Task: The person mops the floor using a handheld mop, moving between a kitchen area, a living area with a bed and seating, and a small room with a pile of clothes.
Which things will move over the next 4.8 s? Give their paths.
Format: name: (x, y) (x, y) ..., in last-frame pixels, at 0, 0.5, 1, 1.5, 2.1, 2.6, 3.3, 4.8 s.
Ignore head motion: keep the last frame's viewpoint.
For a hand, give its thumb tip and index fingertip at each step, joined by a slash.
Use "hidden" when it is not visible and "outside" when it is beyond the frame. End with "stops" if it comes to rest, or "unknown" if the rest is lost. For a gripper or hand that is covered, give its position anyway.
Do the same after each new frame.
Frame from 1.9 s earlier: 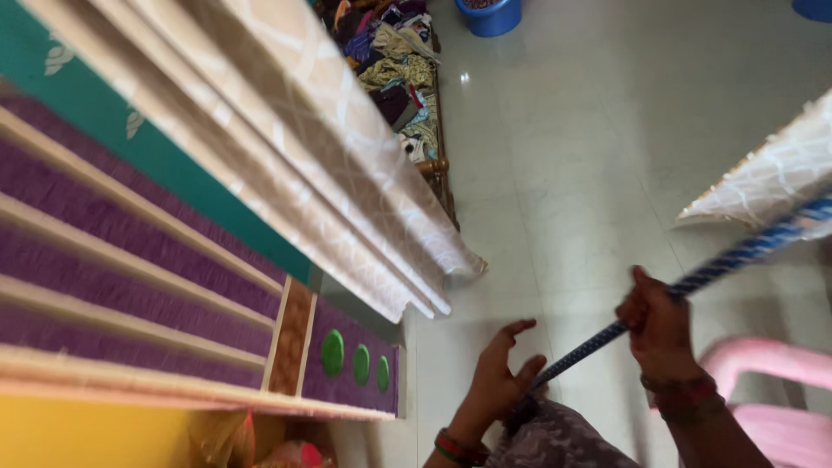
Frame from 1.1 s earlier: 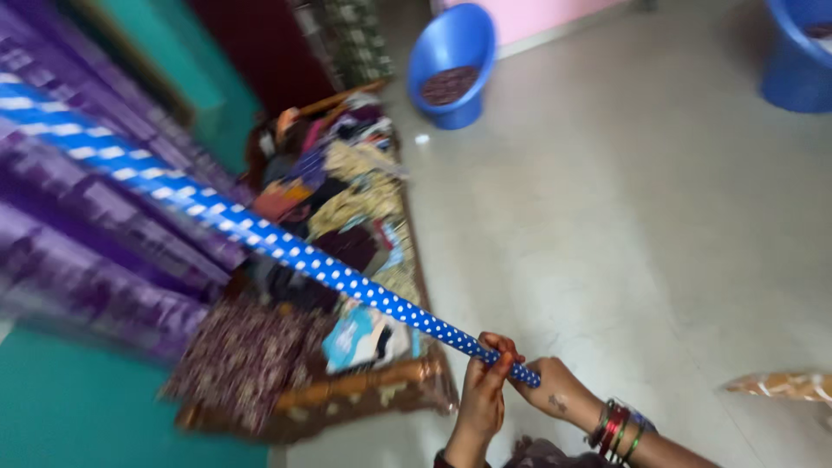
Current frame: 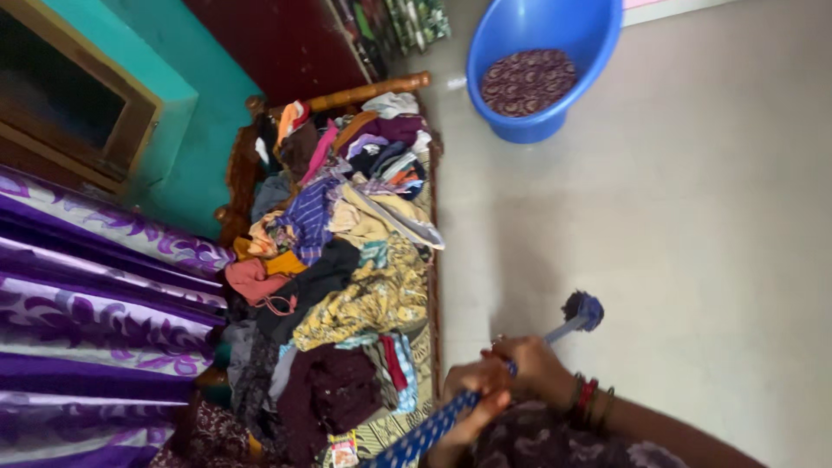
mop with blue polka-dot handle: (484, 387) (451, 128) (446, 18) outside outside outside outside outside
left hand: (508, 395)/(486, 405) (478, 93)/(474, 106) outside outside outside outside outside outside
right hand: (482, 370)/(498, 366) (467, 153)/(468, 148) (446, 67)/(446, 66) outside outside outside outside outside

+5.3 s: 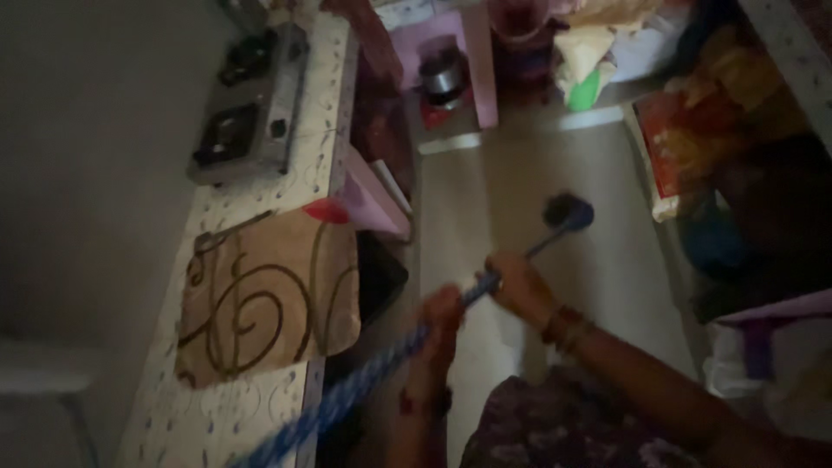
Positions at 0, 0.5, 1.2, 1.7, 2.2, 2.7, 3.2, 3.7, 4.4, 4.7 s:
mop with blue polka-dot handle: (481, 285) (482, 162) (424, 128) (464, 86) (481, 81) (459, 94) (533, 134) (415, 168) (545, 163) (560, 169)
left hand: (444, 318)/(453, 302) (463, 133)/(461, 131) (435, 98)/(431, 95) (448, 32)/(444, 40) (468, 32)/(458, 42) (465, 21)/(456, 33) (495, 80)/(483, 89) (419, 117)/(403, 125) (531, 168)/(517, 173) (564, 197)/(552, 200)
right hand: (481, 288)/(492, 287) (482, 188)/(486, 179) (426, 163)/(435, 160) (476, 133)/(473, 134) (480, 124)/(491, 128) (461, 149)/(460, 154) (544, 181)/(546, 182) (418, 216)/(418, 213) (540, 192)/(543, 191) (550, 179)/(551, 175)

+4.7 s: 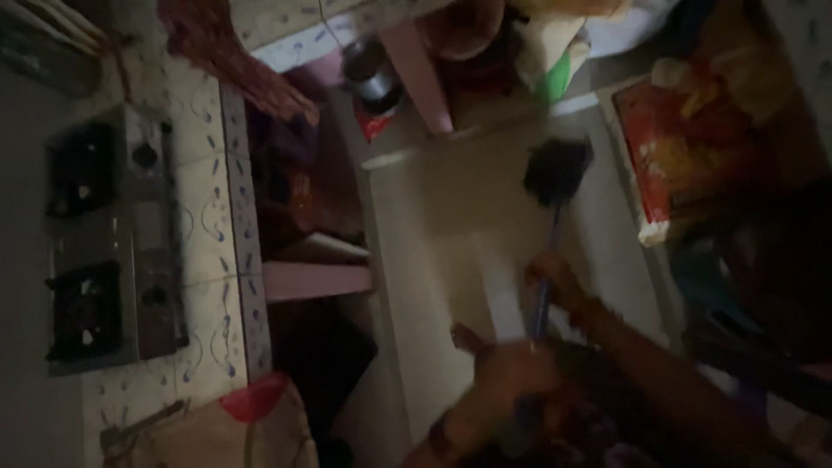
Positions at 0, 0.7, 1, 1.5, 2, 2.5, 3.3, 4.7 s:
mop with blue polka-dot handle: (542, 292) (565, 303) (567, 299) (590, 300) (517, 291) (449, 366) (464, 407) outside
left hand: (554, 377)/(538, 384) (578, 405)/(563, 410) (587, 400)/(572, 405) (629, 379)/(617, 384) (553, 375)/(544, 382) (495, 453)/(487, 467) outside outside
right hand: (529, 276)/(529, 274) (548, 270)/(560, 287) (551, 267)/(561, 287) (569, 268)/(571, 272) (503, 261)/(503, 262) (442, 350)/(441, 354) (473, 373)/(487, 375) outside

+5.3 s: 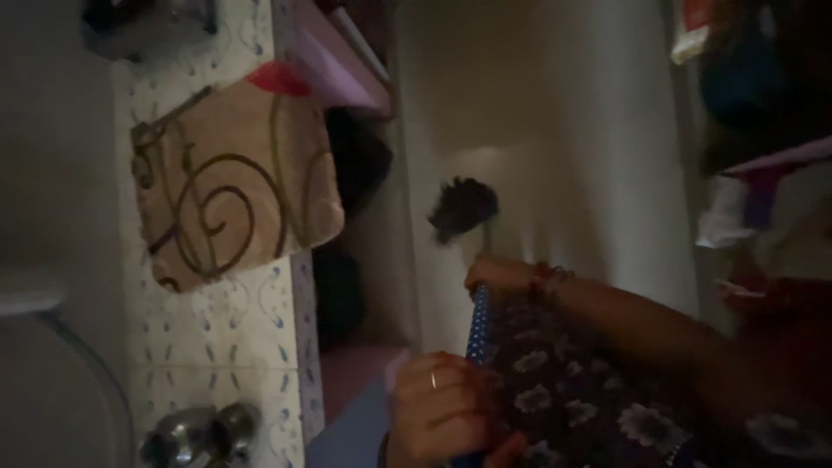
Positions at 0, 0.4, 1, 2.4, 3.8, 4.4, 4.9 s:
mop with blue polka-dot handle: (481, 295) (594, 328) (425, 437) (406, 456) outside outside outside
left hand: (525, 415)/(488, 421) (568, 423)/(546, 426) outside outside outside outside outside
right hand: (485, 299)/(475, 293) (587, 305)/(585, 304) (423, 400)/(434, 398) (411, 400)/(410, 399) outside outside outside

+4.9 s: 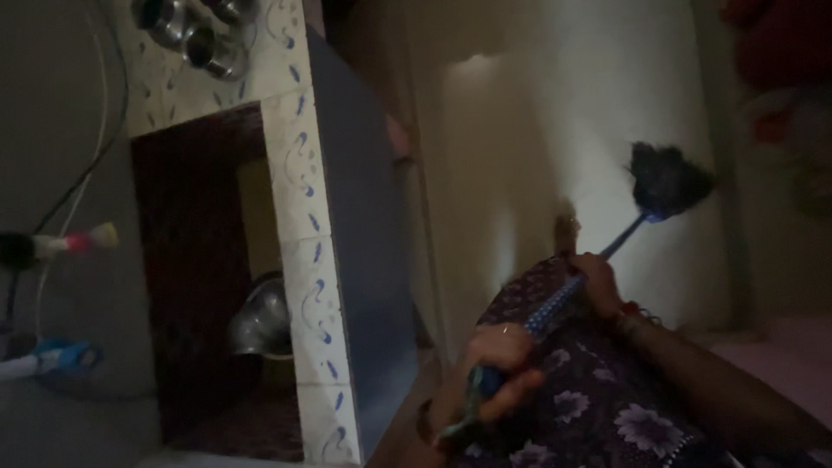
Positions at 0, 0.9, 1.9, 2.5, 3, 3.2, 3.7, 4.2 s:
mop with blue polka-dot handle: (572, 286) (557, 372) outside outside outside outside outside outside
left hand: (545, 374)/(516, 383) outside outside outside outside outside outside outside
right hand: (571, 268)/(572, 271) (540, 356)/(534, 348) (502, 420)/(512, 417) (595, 461)/(592, 451) outside outside outside outside

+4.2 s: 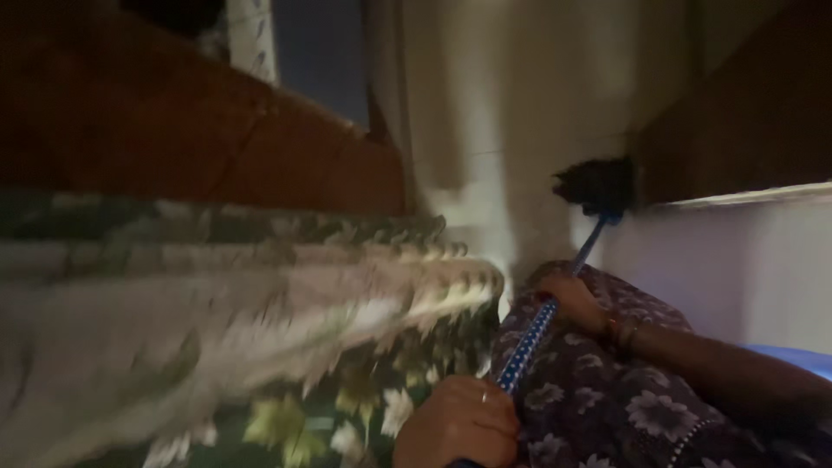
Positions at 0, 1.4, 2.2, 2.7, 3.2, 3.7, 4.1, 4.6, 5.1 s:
mop with blue polka-dot handle: (547, 309) (580, 405) outside outside outside outside outside outside outside
left hand: (509, 466)/(506, 457) outside outside outside outside outside outside outside outside
right hand: (541, 314)/(540, 303) (559, 337)/(566, 330) (467, 447)/(473, 440) (711, 428)/(713, 422) (817, 443)/(826, 439) outside outside outside outside

